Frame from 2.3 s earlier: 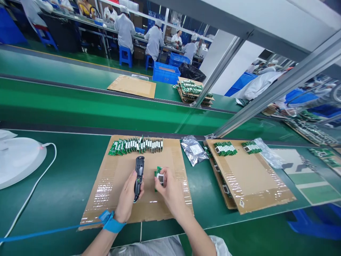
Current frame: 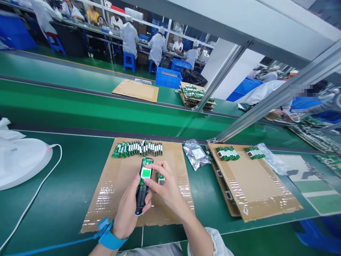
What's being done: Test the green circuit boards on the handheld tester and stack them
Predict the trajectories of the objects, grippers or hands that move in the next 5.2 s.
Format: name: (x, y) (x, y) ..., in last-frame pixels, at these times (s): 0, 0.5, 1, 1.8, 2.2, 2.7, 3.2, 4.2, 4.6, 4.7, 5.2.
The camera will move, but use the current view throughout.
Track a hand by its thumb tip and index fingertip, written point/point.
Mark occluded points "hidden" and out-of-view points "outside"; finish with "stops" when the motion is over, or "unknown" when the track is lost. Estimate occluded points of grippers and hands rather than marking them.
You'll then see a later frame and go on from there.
black handheld tester: (142, 192) (142, 195) (148, 183) (140, 180) (142, 181) (144, 187) (144, 188) (144, 193) (144, 193) (145, 193) (140, 178)
green circuit board with display: (146, 173) (146, 175) (162, 171) (163, 182) (163, 182) (163, 182) (163, 182) (163, 182) (163, 182) (163, 182) hidden
green circuit board with display: hidden hidden hidden (162, 148) (159, 159) (152, 171) (152, 172) (148, 173) (148, 173) (149, 173) (165, 177)
left hand: (143, 175)/(148, 185) (142, 177)/(150, 186) (145, 177)/(151, 183) (138, 172)/(145, 180) (139, 171)/(149, 179) (144, 172)/(154, 179) (144, 171)/(155, 179) (142, 174)/(151, 182) (144, 174)/(153, 183) (144, 175)/(154, 185) (139, 170)/(147, 177)
right hand: (146, 179)/(145, 168) (145, 182)/(144, 169) (161, 172)/(163, 170) (161, 149)/(163, 141) (159, 164)/(159, 154) (151, 177)/(150, 166) (150, 178)/(150, 167) (147, 180)/(146, 168) (149, 179)/(147, 168) (147, 180)/(147, 169) (161, 178)/(164, 174)

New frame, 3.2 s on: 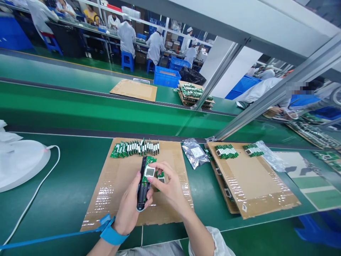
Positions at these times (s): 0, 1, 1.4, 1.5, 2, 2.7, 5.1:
black handheld tester: (142, 188) (142, 192) (143, 192) (143, 192) (139, 178) (137, 179) (140, 178)
green circuit board with display: (150, 171) (146, 173) (146, 173) (147, 173) (164, 176) (160, 181) (160, 181)
green circuit board with display: hidden hidden hidden hidden hidden (160, 148) (166, 169)
left hand: (142, 171)/(153, 179) (140, 174)/(149, 182) (142, 174)/(152, 182) (142, 175)/(152, 185) (138, 170)/(145, 177) (136, 172)/(142, 179) (139, 173)/(146, 177)
right hand: (149, 177)/(148, 166) (146, 180)/(144, 168) (147, 179)/(145, 167) (146, 180)/(145, 169) (160, 177)/(163, 173) (161, 145)/(160, 136) (160, 174)/(164, 170)

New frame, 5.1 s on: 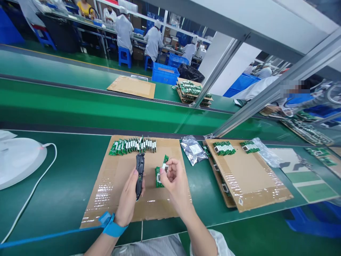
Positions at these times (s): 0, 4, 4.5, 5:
black handheld tester: (140, 175) hidden hidden (126, 181)
right hand: (159, 170)/(163, 167) (158, 145)/(157, 144) unknown

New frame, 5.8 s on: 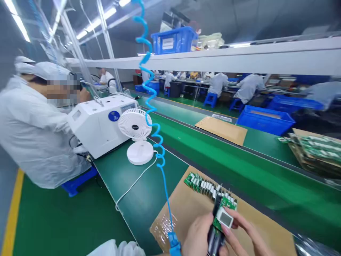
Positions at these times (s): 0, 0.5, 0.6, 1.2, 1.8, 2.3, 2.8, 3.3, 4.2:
black handheld tester: (215, 229) (217, 237) (217, 240) (222, 239) (223, 244) (227, 245) (230, 251) outside (222, 237)
green circuit board with display: (225, 218) (229, 222) (229, 221) (243, 223) (245, 226) (252, 230) (255, 233) (258, 238) (258, 248)
left hand: (211, 205)/(227, 228) (213, 209)/(231, 231) (215, 211)/(233, 233) (224, 217)/(236, 229) (223, 218)/(233, 238) (228, 219)/(237, 237) (231, 228)/(240, 250) (235, 231)/(242, 252) (222, 229)/(226, 241)
right hand: (228, 232)/(224, 214) (228, 229)/(225, 213) (230, 228)/(226, 212) (233, 229)/(232, 213) (234, 232)/(233, 216) (239, 236)/(238, 219) (241, 241)/(239, 221) (245, 250)/(243, 227) (242, 240)/(246, 242)

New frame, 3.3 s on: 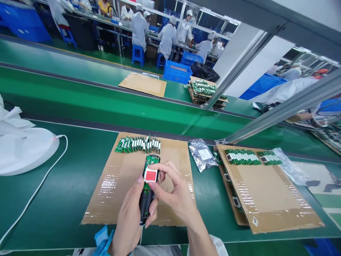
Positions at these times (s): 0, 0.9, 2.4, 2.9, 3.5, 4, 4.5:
black handheld tester: (147, 196) (147, 179) (143, 192) (144, 202) (146, 182) (144, 183) (142, 183)
green circuit board with display: (151, 175) (165, 171) (169, 182) (169, 182) (169, 182) hidden hidden
green circuit board with display: hidden hidden (147, 176) (149, 183) (185, 174) (170, 178) (168, 183)
left hand: (145, 175)/(155, 183) (145, 175)/(151, 178) (143, 175)/(151, 187) (144, 181)/(153, 193) (145, 175)/(153, 181) (142, 175)/(150, 181) (141, 173)/(149, 181)
right hand: (152, 183)/(148, 169) (159, 171)/(163, 170) (149, 179)/(147, 167) (152, 189)/(148, 173) (176, 173)/(180, 172) (163, 173)/(169, 167) (164, 149)/(165, 139)

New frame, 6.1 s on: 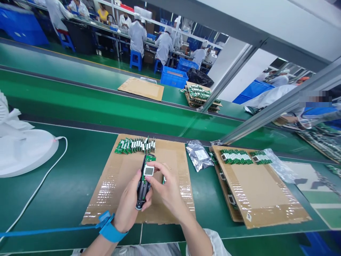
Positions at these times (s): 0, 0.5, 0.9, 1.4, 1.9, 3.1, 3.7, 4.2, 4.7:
black handheld tester: (143, 186) (144, 186) (145, 192) (146, 192) (149, 176) (141, 181) (143, 188) (144, 191) (152, 180)
green circuit board with display: (149, 170) (150, 168) (151, 172) (153, 173) (176, 171) (167, 178) stops
green circuit board with display: hidden hidden hidden hidden hidden (150, 168) (147, 170) (148, 171) (173, 170)
left hand: (142, 169)/(151, 180) (143, 170)/(150, 185) (143, 173)/(150, 191) (144, 176)/(153, 191) (147, 172)/(154, 181) (141, 171)/(149, 179) (143, 173)/(148, 185) (143, 175)/(150, 190) (151, 177)/(156, 179)
right hand: (148, 176)/(146, 164) (148, 174)/(147, 164) (149, 180)/(148, 166) (148, 181)/(150, 168) (170, 172)/(175, 170) (149, 175)/(148, 164) (147, 176)/(146, 165) (148, 179)/(147, 166) (169, 171)/(172, 170)

